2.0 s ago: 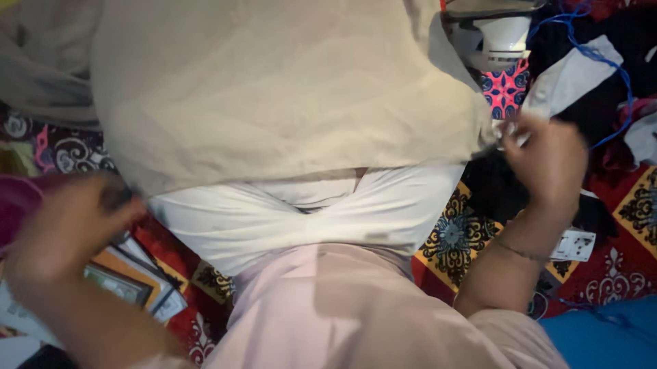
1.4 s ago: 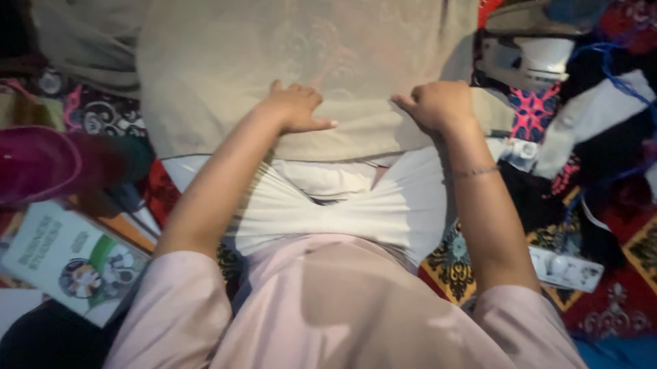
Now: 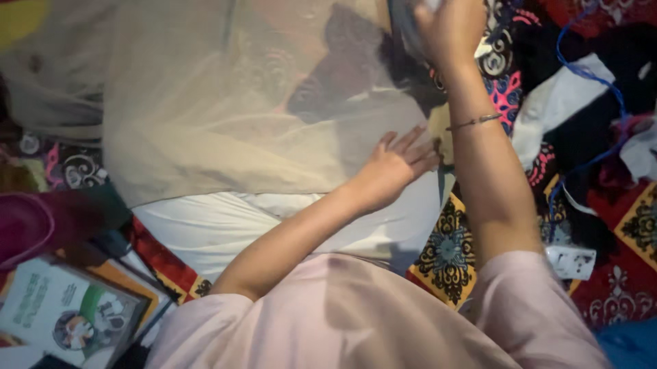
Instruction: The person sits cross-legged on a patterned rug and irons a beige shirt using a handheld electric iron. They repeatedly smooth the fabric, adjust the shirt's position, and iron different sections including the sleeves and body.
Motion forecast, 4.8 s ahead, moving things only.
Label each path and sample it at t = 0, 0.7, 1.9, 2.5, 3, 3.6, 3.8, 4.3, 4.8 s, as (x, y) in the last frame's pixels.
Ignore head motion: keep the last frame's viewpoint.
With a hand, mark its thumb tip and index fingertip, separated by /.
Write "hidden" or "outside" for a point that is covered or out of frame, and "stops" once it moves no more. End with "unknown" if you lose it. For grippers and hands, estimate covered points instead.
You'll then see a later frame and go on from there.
beige shirt: (257, 92) (210, 66) stops
white electric iron: (436, 26) (346, 7) (267, 77) (346, 25) (373, 97) (413, 29) (371, 85) (309, 22) (270, 107)
left hand: (410, 169)/(436, 157) (302, 174)/(302, 146) (253, 72)/(218, 47) (303, 100)/(270, 66) (311, 134)/(301, 104) (312, 136)/(304, 101) (302, 107)/(293, 83) (281, 84)/(268, 62) (277, 83)/(261, 60)
right hand: (419, 1)/outside outside (257, 79)/(277, 54) (323, 20)/outside (367, 119)/(375, 83) (396, 22)/outside (365, 98)/(370, 64) (286, 25)/outside (280, 105)/(282, 95)

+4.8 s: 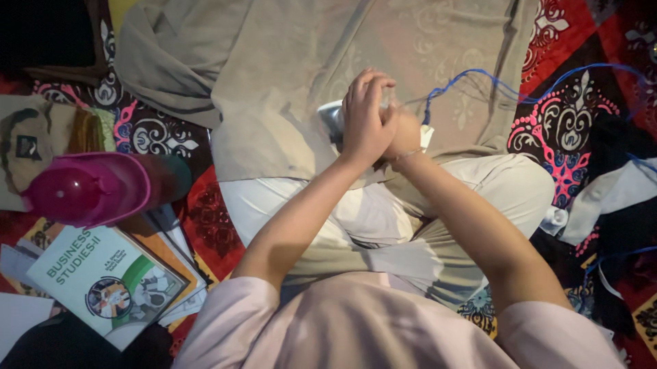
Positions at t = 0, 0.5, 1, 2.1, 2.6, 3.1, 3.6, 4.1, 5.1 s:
beige shirt: (323, 72) (323, 72) (323, 72) (323, 72) (313, 71) (326, 62) (394, 73) (406, 74) (412, 69)
white electric iron: (370, 125) (388, 51) (387, 97) (515, 105) (527, 100) (509, 96) (575, 107) (446, 104) (561, 115)
left hand: (393, 107)/(390, 84) (386, 102)/(391, 69) (412, 133)/(441, 119) (380, 156)/(386, 138) (329, 97)/(315, 68) (305, 115)/(280, 92) (450, 157)/(455, 148) (446, 169)/(447, 162) (440, 165)/(441, 162)
right hand: (368, 125)/(372, 116) (373, 47)/(401, 34) (378, 95)/(394, 91) (528, 90)/(550, 89) (539, 85)/(551, 80) (525, 85)/(531, 76) (579, 95)/(590, 91) (451, 100)/(463, 84) (582, 96)/(593, 95)

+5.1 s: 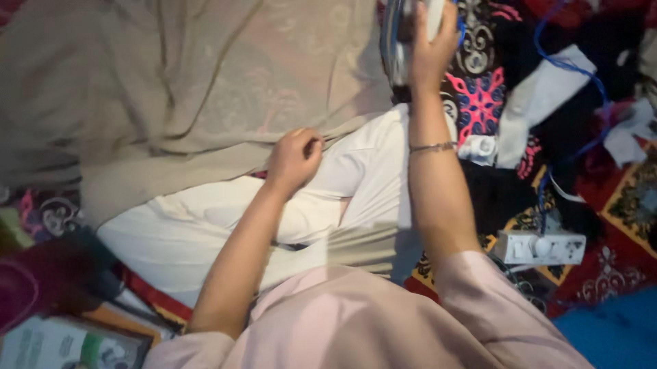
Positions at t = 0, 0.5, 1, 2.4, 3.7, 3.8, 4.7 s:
beige shirt: (190, 87) (215, 81) (212, 99) (234, 125) (169, 85) (166, 80) (195, 83)
white electric iron: (416, 36) (442, 42) (428, 43) stops
left hand: (317, 143)/(318, 139) (328, 141)/(326, 137) (322, 138)/(323, 126) (291, 166)/(260, 131) (120, 6)/(118, 2) (111, 3)/outside (247, 98)/(245, 92)
right hand: (420, 10)/(431, 4) (431, 62)/(461, 54) (362, 134)/(369, 115) (343, 108)/(353, 95) outside outside (321, 92)/(334, 88)

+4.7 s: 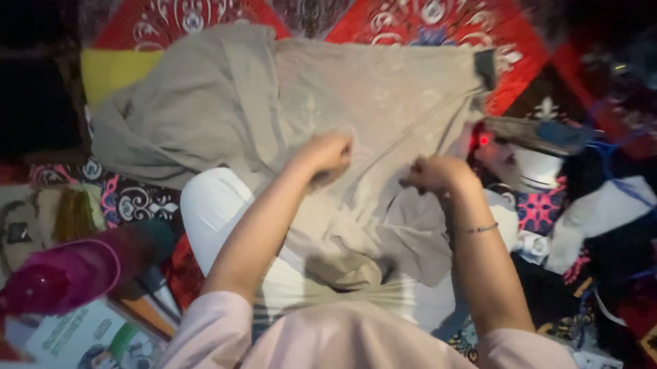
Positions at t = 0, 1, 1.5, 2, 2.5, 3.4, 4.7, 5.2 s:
beige shirt: (308, 133) (310, 135) (301, 123) (287, 114) (295, 115) stops
white electric iron: (529, 154) (531, 158) (372, 170) (368, 88) (388, 182) (361, 151) (377, 171) (404, 76)
left hand: (345, 159)/(344, 154) (368, 238)/(372, 211) (374, 231)/(379, 220) (374, 228)/(365, 212) (362, 203)/(363, 198) (303, 119)/(285, 104) (330, 127)/(316, 112) (331, 120)/(318, 117)
right hand: (409, 177)/(420, 178) (503, 186)/(512, 176) (356, 178)/(376, 153) (348, 88)/(376, 76) (373, 206)/(385, 188) (345, 164)/(363, 142) (359, 190)/(379, 164) (389, 66)/(418, 46)

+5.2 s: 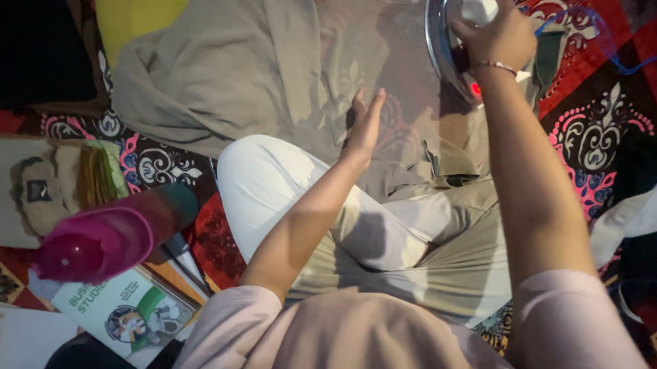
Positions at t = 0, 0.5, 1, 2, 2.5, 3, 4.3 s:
white electric iron: (472, 41) (441, 159) (569, 86) (575, 93) (477, 130) hidden (631, 169)
left hand: (381, 95)/(362, 88) (376, 110)/(350, 94) (407, 134)/(394, 102) (448, 170)/(450, 124) (400, 141)/(392, 103) (396, 125)/(383, 87) (580, 231)/(604, 201)
right hand: (455, 28)/(497, 3) (425, 171)/(442, 140) (559, 69)/(600, 64) (557, 75)/(590, 72) (448, 148)/(466, 115) unknown

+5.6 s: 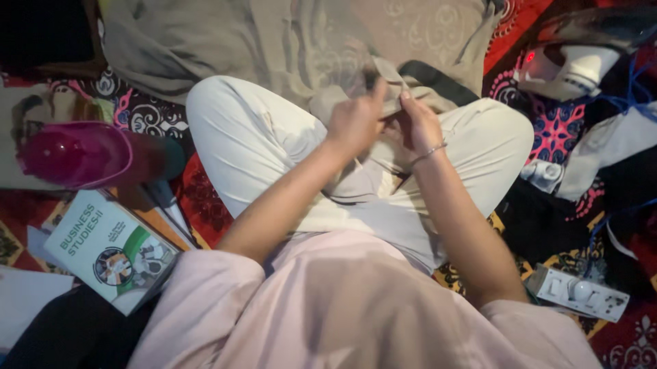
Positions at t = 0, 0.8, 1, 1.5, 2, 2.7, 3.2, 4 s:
beige shirt: (313, 51) (359, 40) (362, 27) (393, 56) (390, 49) (385, 62) (379, 64) (373, 54)
left hand: (376, 115)/(379, 79) (342, 121)/(345, 90) (281, 78)/(279, 47) outside (387, 166)/(393, 142) (252, 95)/(252, 81) (370, 135)/(367, 126) (380, 149)/(383, 120)
right hand: (409, 92)/(398, 102) (387, 87)/(378, 100) (412, 85)/(391, 75) (469, 120)/(448, 107) (418, 136)/(394, 133) (547, 86)/(532, 69) (381, 148)/(378, 128) (390, 138)/(391, 128)

